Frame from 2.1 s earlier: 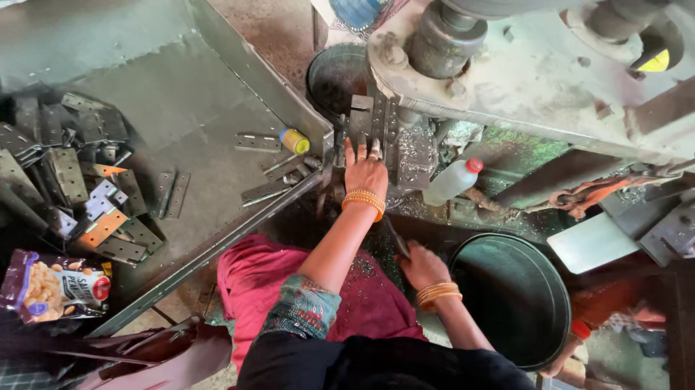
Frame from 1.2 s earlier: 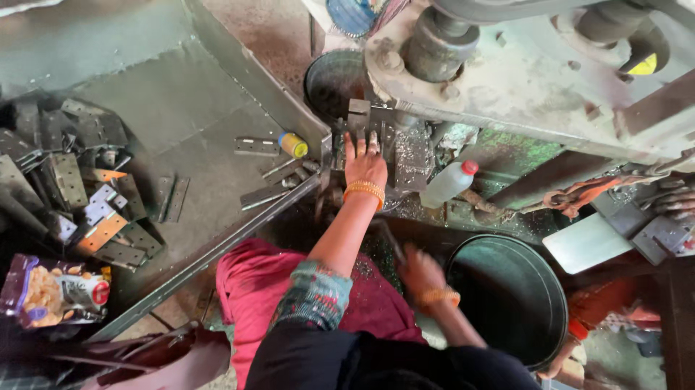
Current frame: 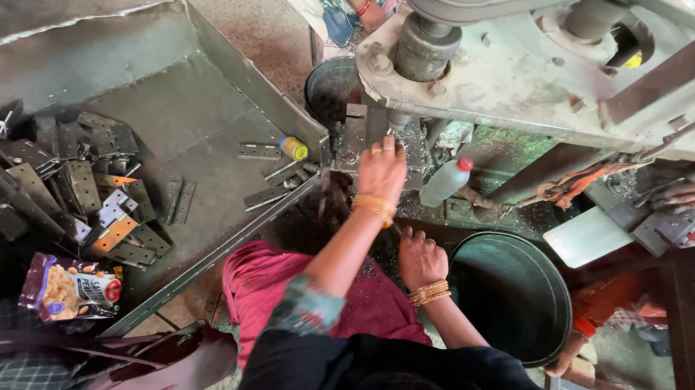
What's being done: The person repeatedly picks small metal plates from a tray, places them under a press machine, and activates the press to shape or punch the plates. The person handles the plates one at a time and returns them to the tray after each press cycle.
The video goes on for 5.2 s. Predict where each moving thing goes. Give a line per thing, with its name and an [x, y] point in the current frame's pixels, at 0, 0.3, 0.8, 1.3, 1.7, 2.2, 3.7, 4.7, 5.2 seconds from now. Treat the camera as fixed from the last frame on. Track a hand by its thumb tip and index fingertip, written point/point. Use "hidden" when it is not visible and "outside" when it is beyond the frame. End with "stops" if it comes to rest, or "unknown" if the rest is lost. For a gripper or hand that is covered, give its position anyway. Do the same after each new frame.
dark metal hinge: [380, 149] [372, 171] [372, 157] [371, 144] [368, 137] hidden hidden hidden hidden
dark metal hinge: [266, 198] [266, 198] [266, 198] [266, 198] [266, 198] [266, 198] [377, 180] [373, 152] [374, 144]
bent metal press lever: [397, 230] [397, 228] [395, 246] [394, 245] [393, 245] [394, 250] [399, 243] [398, 249] [400, 244]
left hand: [391, 163]/[392, 155] [385, 189]/[376, 186] [376, 174]/[373, 169] [376, 167]/[373, 164] [373, 163]/[372, 156] [357, 172]/[358, 160] [383, 191]/[384, 179] [375, 172]/[374, 165] [378, 165]/[375, 155]
right hand: [412, 247]/[414, 234] [402, 249]/[412, 237] [394, 257]/[406, 253] [397, 261]/[408, 255] [395, 264]/[407, 258] [396, 272]/[409, 262] [405, 254]/[412, 243] [400, 266]/[412, 262] [397, 268]/[409, 264]

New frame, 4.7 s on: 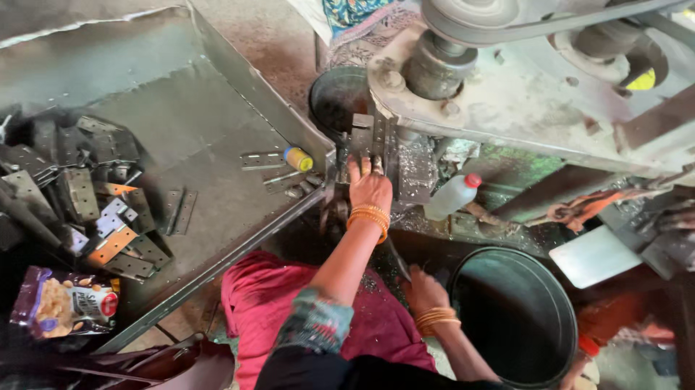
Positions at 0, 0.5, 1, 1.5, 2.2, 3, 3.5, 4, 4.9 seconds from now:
dark metal hinge: [378, 165] [379, 157] [373, 182] [384, 174] [375, 173] [372, 152] hidden hidden hidden
dark metal hinge: [263, 160] [263, 160] [263, 160] [263, 160] [263, 160] [263, 160] [263, 160] [263, 166] [355, 229]
bent metal press lever: [400, 263] [402, 258] [400, 239] [404, 242] [398, 262] [396, 260] [395, 267] [395, 241] [430, 232]
left hand: [379, 185]/[378, 178] [382, 178]/[379, 167] [386, 202]/[376, 190] [397, 189]/[391, 185] [378, 187]/[377, 187] [378, 178]/[378, 168] [362, 182]/[361, 168] [259, 183]/[243, 171] [346, 222]/[345, 216]
right hand: [401, 280]/[413, 277] [398, 283]/[410, 279] [415, 265]/[417, 253] [416, 260]/[417, 247] [399, 275]/[411, 275] [401, 280]/[411, 275] [396, 281]/[412, 263] [402, 249]/[415, 229] [371, 239]/[365, 225]

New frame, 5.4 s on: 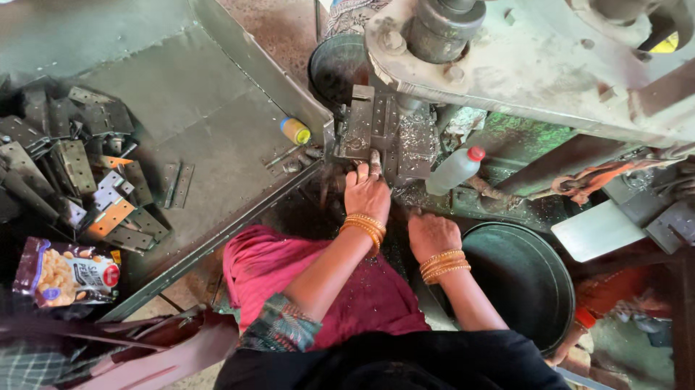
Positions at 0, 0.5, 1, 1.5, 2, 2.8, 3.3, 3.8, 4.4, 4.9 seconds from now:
dark metal hinge: [376, 167] [377, 151] [379, 146] [377, 126] [378, 116] [383, 138] [377, 141] [377, 138] [378, 129] [373, 119]
bent metal press lever: [410, 211] [397, 238] [403, 227] [398, 240] [399, 244] [403, 214] [398, 239] [398, 234] [402, 227] [399, 241]
left hand: [379, 179]/[376, 174] [387, 167]/[381, 164] [379, 166]/[379, 164] [380, 147]/[377, 144] [382, 140]/[378, 137] [387, 149]/[382, 143] [378, 160]/[376, 161] [383, 156]/[378, 152] [380, 149]/[379, 147] [380, 146]/[377, 143]
right hand: [416, 221]/[420, 220] [402, 251]/[411, 250] [400, 252]/[411, 252] [400, 251]/[412, 246] [402, 259]/[411, 253] [416, 230]/[418, 219] [402, 251]/[413, 242] [400, 249]/[413, 246] [400, 251]/[412, 249] [400, 254]/[412, 249]

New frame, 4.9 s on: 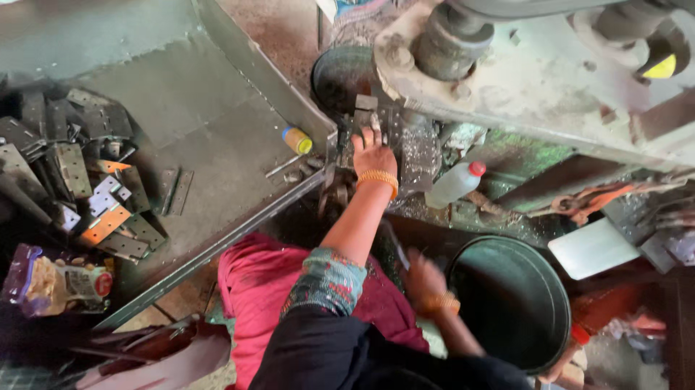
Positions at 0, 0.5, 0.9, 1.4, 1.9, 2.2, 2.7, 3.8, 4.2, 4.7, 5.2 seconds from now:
dark metal hinge: [285, 169] [294, 162] [257, 183] stops
dark metal hinge: [175, 192] [175, 192] [175, 192] [208, 194] [208, 189] [205, 216] [385, 171] [379, 161] [386, 146] [387, 148] [385, 136]
bent metal press lever: [399, 249] [403, 224] [410, 231] [408, 225] [407, 228] [411, 228] [404, 229] [393, 246] [398, 239] [401, 239] [398, 247]
left hand: [383, 155]/[380, 152] [307, 169]/[306, 159] [244, 180]/[241, 178] [226, 198]/[206, 182] [222, 187]/[206, 172] [189, 201]/[176, 193] [372, 171]/[375, 157] [383, 173]/[381, 172] [385, 159]/[385, 153] [383, 164]/[380, 163] [384, 157]/[382, 154]
right hand: [399, 262]/[411, 257] [413, 245]/[424, 241] [415, 241]/[430, 238] [411, 241]/[424, 236] [411, 244]/[426, 237] [412, 245]/[430, 239] [406, 247]/[420, 237] [398, 259]/[407, 257] [407, 256]/[414, 250] [400, 260]/[409, 255] [400, 264]/[411, 257]

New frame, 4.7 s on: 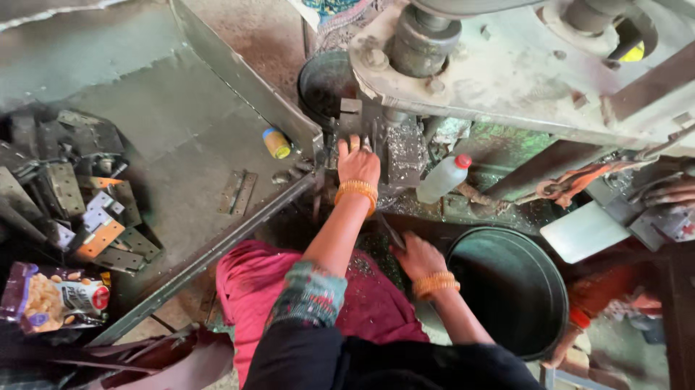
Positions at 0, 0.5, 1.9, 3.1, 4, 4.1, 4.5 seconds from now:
dark metal hinge: [366, 145] [364, 135] [369, 154] [367, 153] [360, 131] [363, 126] hidden
left hand: [368, 162]/[365, 161] [369, 154]/[367, 152] [375, 168]/[372, 152] [373, 173]/[368, 166] [370, 157]/[369, 147] [368, 158]/[367, 155] [347, 179]/[345, 166]
right hand: [393, 256]/[402, 250] [393, 260]/[404, 252] [401, 244]/[411, 233] [395, 260]/[405, 254] [397, 260]/[406, 254] [397, 260]/[407, 255] [394, 260]/[413, 243]

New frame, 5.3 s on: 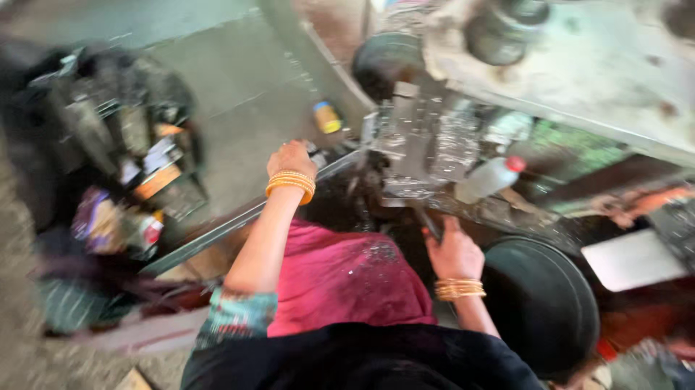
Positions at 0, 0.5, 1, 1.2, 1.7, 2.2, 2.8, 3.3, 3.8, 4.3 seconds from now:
dark metal hinge: [304, 152] [405, 158] [402, 147] [404, 135] [401, 126] [408, 110] [421, 136] [405, 138] [406, 129] [401, 127]
bent metal press lever: [428, 222] [419, 225] [414, 240] [419, 224] [412, 238] [416, 232] [436, 207] [417, 219] [414, 233] [413, 237]
left hand: [314, 162]/[313, 150] [407, 179]/[399, 177] [403, 164]/[401, 155] [403, 158]/[400, 153] [404, 149]/[404, 138] [410, 132]/[407, 126] [424, 154]/[424, 149] [407, 161]/[403, 160] [411, 152]/[405, 150] [404, 148]/[401, 142]
right hand: [429, 231]/[450, 222] [411, 238]/[432, 229] [416, 250]/[426, 248] [413, 249]/[426, 246] [415, 252]/[427, 242] [413, 252]/[427, 241] [436, 210]/[452, 195] [419, 236]/[433, 231] [415, 245]/[426, 242] [413, 247]/[425, 244]

